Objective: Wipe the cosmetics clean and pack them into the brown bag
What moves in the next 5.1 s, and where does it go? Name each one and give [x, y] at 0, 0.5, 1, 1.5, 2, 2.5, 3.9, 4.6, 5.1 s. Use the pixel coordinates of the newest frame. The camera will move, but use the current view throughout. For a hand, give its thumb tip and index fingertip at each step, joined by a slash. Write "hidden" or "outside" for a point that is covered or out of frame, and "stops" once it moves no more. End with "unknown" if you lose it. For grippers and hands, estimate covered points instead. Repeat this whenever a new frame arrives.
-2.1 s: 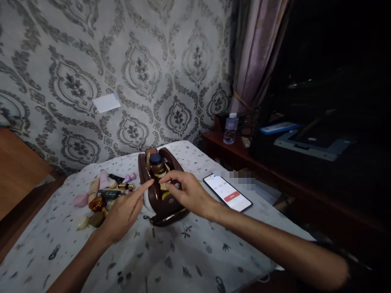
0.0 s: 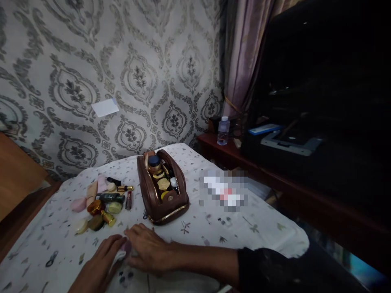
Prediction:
pink and white cosmetic tube: [126, 246] [123, 248] [120, 250] [109, 251] [112, 251] [107, 252] [109, 252] [116, 243] [115, 243]
white wipe: [119, 256] [126, 236] [112, 243] [96, 254] [99, 252] [112, 253] [100, 258] [96, 246] [119, 245]
left hand: [115, 258]/[126, 241] [121, 243]/[125, 230] [109, 252]/[116, 234] [91, 269]/[100, 246] [93, 274]/[106, 251] [101, 278]/[116, 250] [93, 271]/[104, 247] [87, 250]/[97, 233] [112, 258]/[125, 237]
right hand: [124, 266]/[124, 240] [123, 263]/[128, 246] [122, 260]/[125, 248] [122, 257]/[120, 249] [121, 258]/[120, 249] [125, 258]/[120, 249] [120, 256]/[116, 248] [120, 251]/[120, 238] [126, 247]/[123, 244]

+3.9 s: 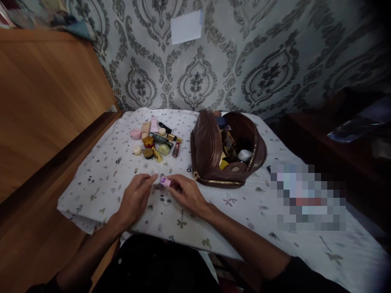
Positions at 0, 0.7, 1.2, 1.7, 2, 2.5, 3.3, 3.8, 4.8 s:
pink and white cosmetic tube: [164, 181] [168, 177] [167, 177] [166, 178] [169, 181] [167, 178] [160, 176] [162, 188] [162, 188]
white wipe: [156, 181] [151, 170] [168, 179] [155, 167] [163, 178] [150, 169] hidden hidden [158, 183]
left hand: [150, 186]/[160, 175] [146, 170]/[152, 162] [161, 184]/[174, 177] [150, 173]/[160, 167] [156, 185]/[166, 175] [148, 175]/[155, 164] [162, 187]/[161, 174] [152, 194]/[160, 187] [160, 191]/[161, 179]
right hand: [168, 187]/[166, 180] [169, 184]/[169, 175] [172, 184]/[170, 180] [170, 186]/[170, 181] [172, 185]/[170, 180] [171, 182]/[172, 184] [169, 191]/[161, 188] [167, 193]/[163, 178] [167, 196]/[164, 185]

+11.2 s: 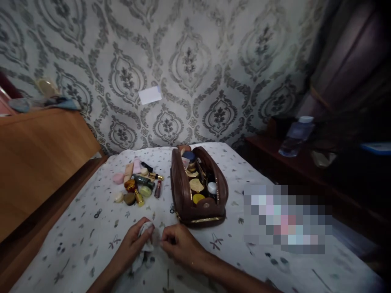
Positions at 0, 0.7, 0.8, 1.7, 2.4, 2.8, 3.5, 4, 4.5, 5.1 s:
slim beige cosmetic tube: hidden hidden hidden hidden hidden [135, 196] [129, 239] [129, 239] [130, 239] [126, 239]
white wipe: [145, 240] [134, 168] hidden hidden hidden [122, 208] [104, 235] [136, 243] [109, 241] hidden
left hand: [154, 224]/[152, 233] [137, 168]/[140, 167] [143, 169]/[149, 167] [142, 174]/[145, 175] [146, 176]/[149, 174] [135, 189]/[137, 189] [106, 235]/[107, 229] [131, 247]/[142, 235] [106, 244]/[116, 233] [127, 252]/[140, 238]
right hand: [164, 245]/[163, 250] [146, 225]/[145, 227] [146, 226]/[145, 228] [149, 228]/[146, 231] [148, 227]/[146, 230] [141, 222]/[145, 207] [140, 240]/[138, 234] [144, 242]/[141, 243] [142, 242]/[140, 239] [145, 242]/[142, 243]

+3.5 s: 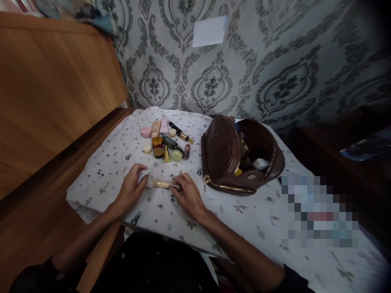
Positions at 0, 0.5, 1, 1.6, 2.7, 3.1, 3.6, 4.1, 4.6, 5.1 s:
white wipe: [145, 175] [169, 188] [144, 180] hidden hidden [150, 182] [146, 176] [148, 176] stops
left hand: [147, 175]/[147, 171] [164, 190]/[175, 184] [142, 181]/[150, 176] [163, 192]/[175, 186] [158, 192]/[171, 185] [144, 184]/[156, 177] [142, 176]/[150, 169] [158, 190]/[172, 182] [145, 178]/[154, 172] [161, 189]/[175, 180]
right hand: [173, 187]/[170, 182] [174, 189]/[172, 189] [174, 190]/[172, 186] [176, 190]/[174, 190] [173, 189]/[172, 191] [173, 190]/[172, 190] [174, 190]/[172, 188] [174, 189]/[172, 188] [175, 190]/[171, 187] [174, 188]/[173, 190]

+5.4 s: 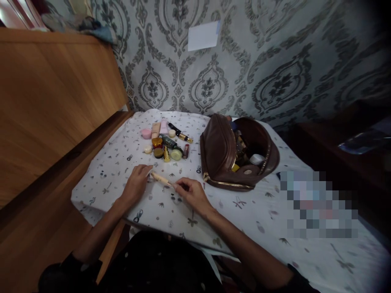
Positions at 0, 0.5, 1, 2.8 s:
slim beige cosmetic tube: [163, 180] [168, 176] [164, 170] [184, 178]
white wipe: [150, 173] [154, 168] [156, 179] [151, 177]
left hand: [147, 175]/[155, 167] [154, 167]/[153, 158] [161, 170]/[157, 167] [157, 176]/[154, 171]
right hand: [173, 185]/[174, 191] [173, 183]/[175, 186] [174, 184]/[175, 185] [195, 181]/[184, 172]

